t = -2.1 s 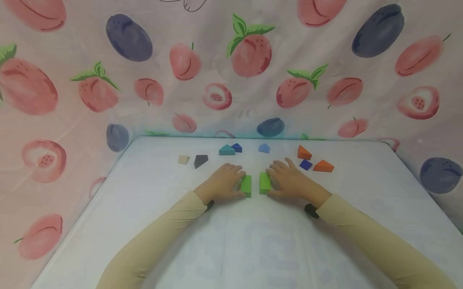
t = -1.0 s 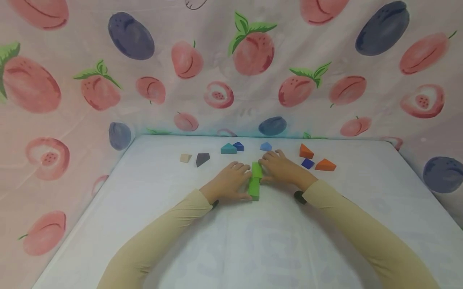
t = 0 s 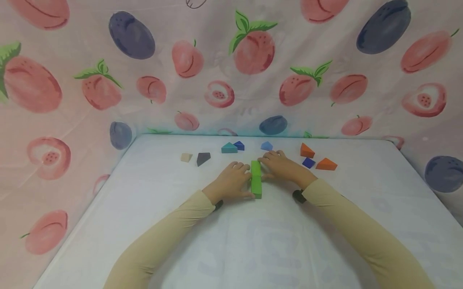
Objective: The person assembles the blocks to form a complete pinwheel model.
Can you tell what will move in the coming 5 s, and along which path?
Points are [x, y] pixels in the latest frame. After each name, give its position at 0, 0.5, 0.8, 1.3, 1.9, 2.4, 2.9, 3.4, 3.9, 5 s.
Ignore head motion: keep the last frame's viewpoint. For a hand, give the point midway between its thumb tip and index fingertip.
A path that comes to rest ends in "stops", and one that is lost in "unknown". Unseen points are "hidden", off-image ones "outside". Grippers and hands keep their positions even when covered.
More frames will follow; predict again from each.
light blue block: [267, 146] [267, 146] [267, 146] [267, 146] [267, 146] [267, 146] [265, 146] [265, 152] [263, 157] [257, 160]
left hand: [253, 187] [255, 188] [254, 189] [254, 188] [255, 176] [258, 179] stops
right hand: [260, 170] [260, 171] [261, 171] [262, 171] [271, 154] [270, 147] [268, 146] [266, 152] [264, 157] [258, 160]

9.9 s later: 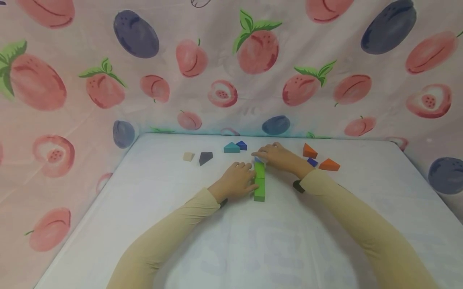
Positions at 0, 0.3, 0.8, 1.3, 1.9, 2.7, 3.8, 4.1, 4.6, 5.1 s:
orange wedge block: [310, 151] [310, 151] [310, 151] [310, 151] [305, 150] [299, 150] [272, 158] [266, 159] stops
right hand: [260, 160] [257, 161] [258, 162] [263, 158] [303, 148] [301, 151] [276, 157] [270, 157] [264, 158] [260, 158]

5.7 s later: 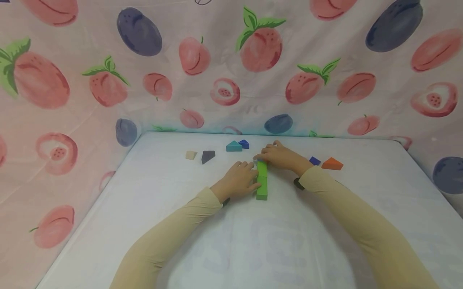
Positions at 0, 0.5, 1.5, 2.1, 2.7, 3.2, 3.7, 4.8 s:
dark blue block: [315, 161] [315, 161] [314, 162] [309, 160] [290, 156] [283, 155] [281, 154] [259, 150]
right hand: [261, 160] [261, 158] [311, 162] [312, 158] [293, 156] [285, 156] [285, 152] [263, 151]

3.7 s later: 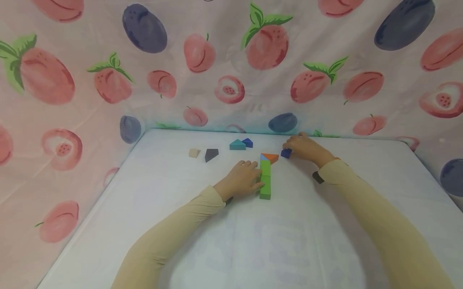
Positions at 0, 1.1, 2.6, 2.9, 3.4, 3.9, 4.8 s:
dark blue block: [286, 153] [263, 150] stops
orange wedge block: [340, 163] [340, 163] hidden [335, 163] [331, 162] [316, 158] [298, 152]
right hand: [289, 151] [267, 150] [318, 157] [331, 161] [330, 162] [317, 150] [298, 152]

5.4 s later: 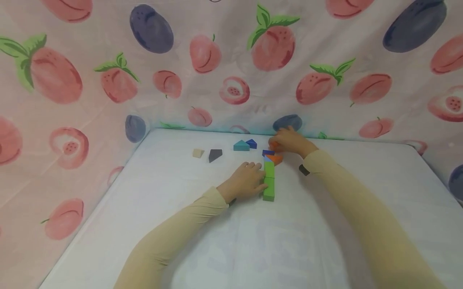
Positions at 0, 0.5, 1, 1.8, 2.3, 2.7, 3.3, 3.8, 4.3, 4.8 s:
orange wedge block: [274, 146] [267, 144] [262, 148] [261, 149] [259, 149] stops
right hand: [275, 150] [270, 148] [263, 147] [267, 147] [261, 148] [258, 149] [270, 151] [268, 148] [266, 150] [264, 147]

